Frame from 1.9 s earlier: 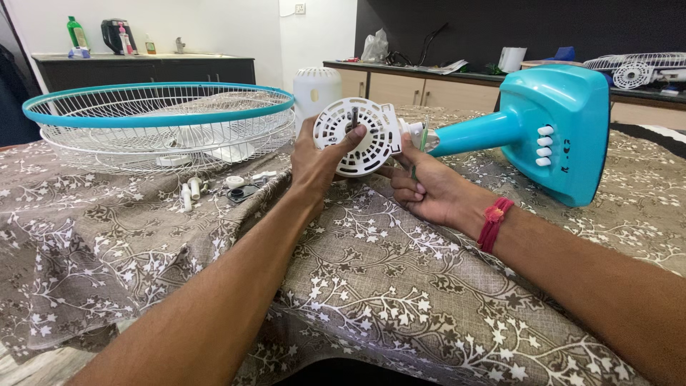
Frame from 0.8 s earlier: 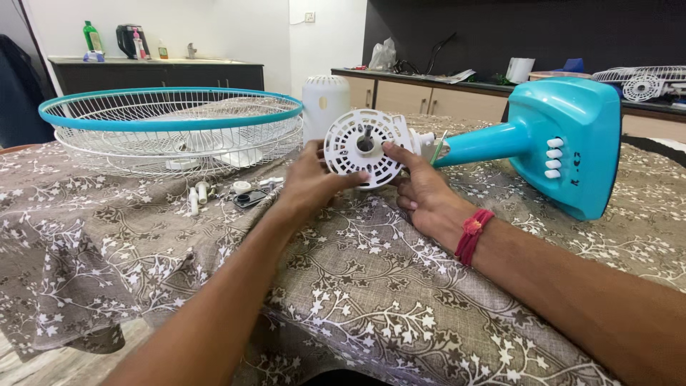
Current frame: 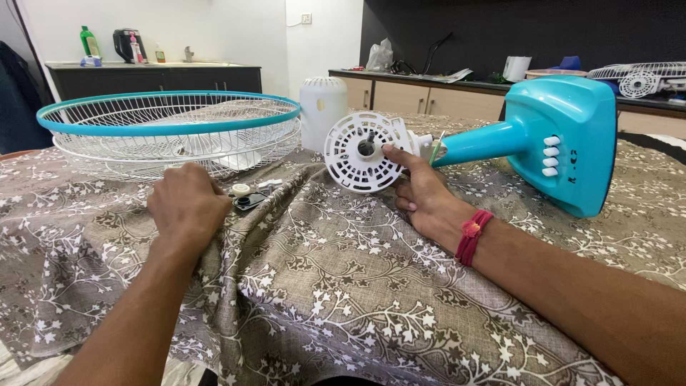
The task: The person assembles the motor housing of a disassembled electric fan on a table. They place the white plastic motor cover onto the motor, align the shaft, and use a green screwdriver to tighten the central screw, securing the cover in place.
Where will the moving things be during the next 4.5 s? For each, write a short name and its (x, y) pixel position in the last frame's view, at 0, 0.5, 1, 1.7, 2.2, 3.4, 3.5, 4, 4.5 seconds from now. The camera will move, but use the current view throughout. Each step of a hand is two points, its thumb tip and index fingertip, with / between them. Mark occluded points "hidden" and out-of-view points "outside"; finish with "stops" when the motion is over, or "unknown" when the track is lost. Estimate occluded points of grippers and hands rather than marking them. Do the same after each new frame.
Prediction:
white round slotted motor cover: (366, 151) (366, 152) (389, 138) (391, 144) (392, 145) (371, 153) (371, 152) (367, 156) (362, 145)
green screwdriver: (436, 150) (436, 151) (438, 151) (439, 152) (439, 150) (445, 152) (445, 152) (433, 151) (419, 136)
left hand: (216, 200)/(212, 200) (323, 139)/(332, 130) (389, 139)/(387, 111) (369, 155)/(376, 117) (376, 149)/(379, 125) (371, 173)/(363, 167) (369, 170)/(363, 167) (355, 149)/(354, 161) (345, 136)/(341, 155)
right hand: (387, 151)/(393, 163) (384, 152)/(389, 162) (391, 147)/(394, 165) (397, 143)/(392, 160) (399, 141)/(396, 159) (406, 140)/(399, 156) (407, 141)/(400, 157) (401, 150)/(400, 164) (401, 154)/(402, 140)

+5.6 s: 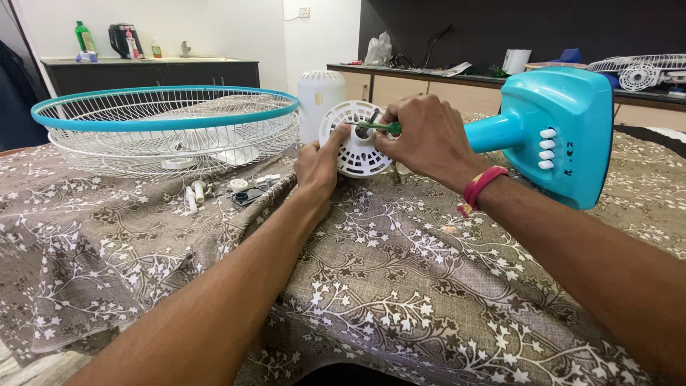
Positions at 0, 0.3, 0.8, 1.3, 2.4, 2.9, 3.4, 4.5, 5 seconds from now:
green screwdriver: (381, 127) (382, 129) (391, 119) (408, 135) (399, 146) (396, 147) (398, 141) (394, 139) (381, 144)
right hand: (374, 140)/(389, 126) (374, 146)/(390, 130) (395, 120)/(406, 142) (405, 139)/(412, 130) (406, 146)/(407, 159) (402, 139)/(406, 167) (401, 144)/(411, 142) (384, 147)/(394, 135) (373, 152)/(388, 138)

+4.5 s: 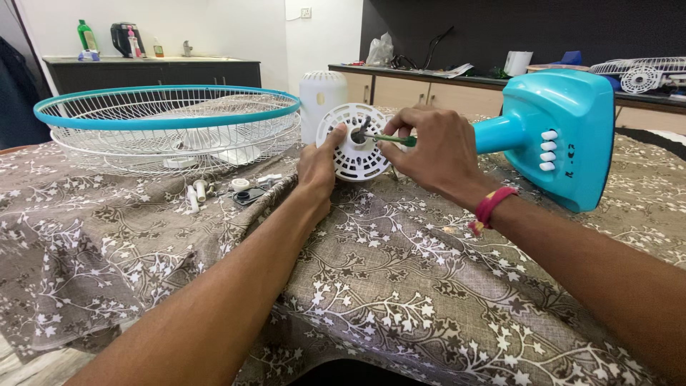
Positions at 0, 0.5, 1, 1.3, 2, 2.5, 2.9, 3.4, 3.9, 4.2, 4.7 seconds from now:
white round slotted motor cover: (356, 142) (357, 144) (357, 143) (360, 144) (373, 149) stops
green screwdriver: (394, 138) (382, 143) (404, 132) (421, 137) (431, 146) (426, 151) (430, 149) (420, 152) (429, 149) (429, 150) (450, 124)
left hand: (339, 131)/(341, 146) (342, 133)/(346, 148) (340, 132)/(343, 148) (344, 133)/(346, 149) (361, 137)/(345, 151) stops
right hand: (385, 146)/(395, 134) (373, 151)/(388, 138) (410, 144)/(417, 122) (432, 137)/(431, 150) (431, 147)/(434, 141) (426, 152)/(431, 145) (437, 157)/(423, 143) (429, 148)/(431, 143) (429, 153)/(428, 137) (435, 151)/(428, 140) (452, 124)/(439, 146)

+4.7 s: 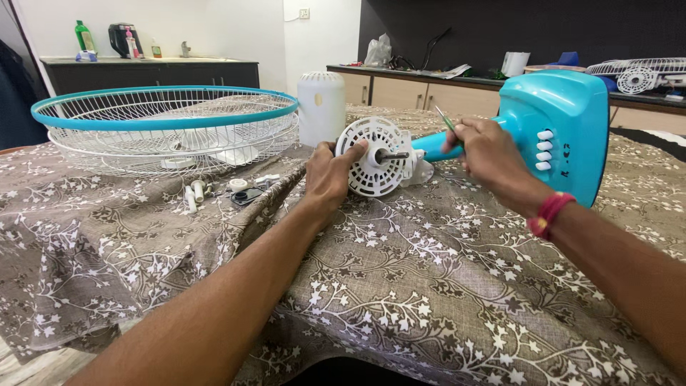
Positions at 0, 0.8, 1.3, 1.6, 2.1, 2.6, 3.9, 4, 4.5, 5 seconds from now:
green screwdriver: (449, 124) (432, 139) (438, 133) (422, 144) (407, 147) (403, 121) (392, 106) (397, 107) (395, 106) (410, 104)
left hand: (362, 142)/(345, 153) (362, 145)/(354, 155) (370, 144)/(348, 136) (361, 136)/(341, 140) (356, 135)/(343, 148) stops
right hand: (451, 125)/(438, 147) (415, 180)/(410, 151) (409, 175)/(415, 137) (400, 173)/(404, 144) (393, 162)/(404, 144) (382, 137)/(389, 133) (374, 141)/(389, 122) (376, 141)/(387, 121) (376, 138)/(387, 129) (416, 122)/(410, 106)

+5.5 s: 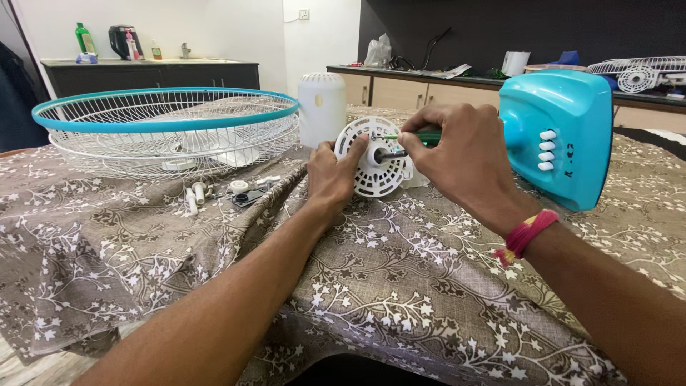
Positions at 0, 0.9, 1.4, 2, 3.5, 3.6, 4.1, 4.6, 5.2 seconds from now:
green screwdriver: (412, 136) (401, 134) (404, 136) (398, 136) stops
right hand: (406, 137)/(407, 129) (401, 135)/(413, 128) (403, 137)/(415, 128) (404, 136)/(417, 130) (402, 134)/(416, 130) (402, 129)/(418, 138) (404, 132)/(415, 128) (401, 140)/(418, 128) (403, 138)/(417, 136)

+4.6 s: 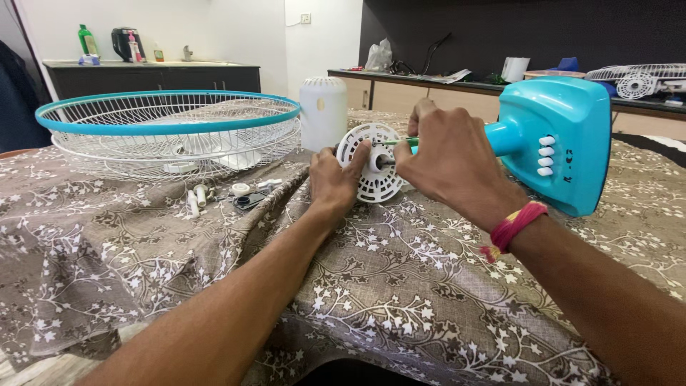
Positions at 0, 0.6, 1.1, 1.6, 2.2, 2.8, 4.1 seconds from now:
white round slotted motor cover: (372, 162) (373, 162) (375, 165) (374, 163) (378, 164) (378, 164) (353, 149)
teal fan body with motor: (520, 139) (517, 139) (521, 140) (518, 139) (520, 138) (529, 128) (518, 139)
green screwdriver: (399, 142) (398, 145) (401, 145) (392, 145) (397, 144) (406, 143) (377, 132)
left hand: (369, 144)/(340, 160) (372, 145)/(343, 162) (375, 146)/(341, 161) (376, 147)/(338, 159) (377, 147)/(344, 161) (379, 148)/(341, 161) (328, 135)/(338, 164)
right hand: (402, 145)/(418, 133) (403, 143)/(417, 141) (405, 151)/(414, 147) (393, 140)/(417, 147) (405, 143)/(416, 143) (408, 131)/(415, 152) (360, 143)/(370, 134)

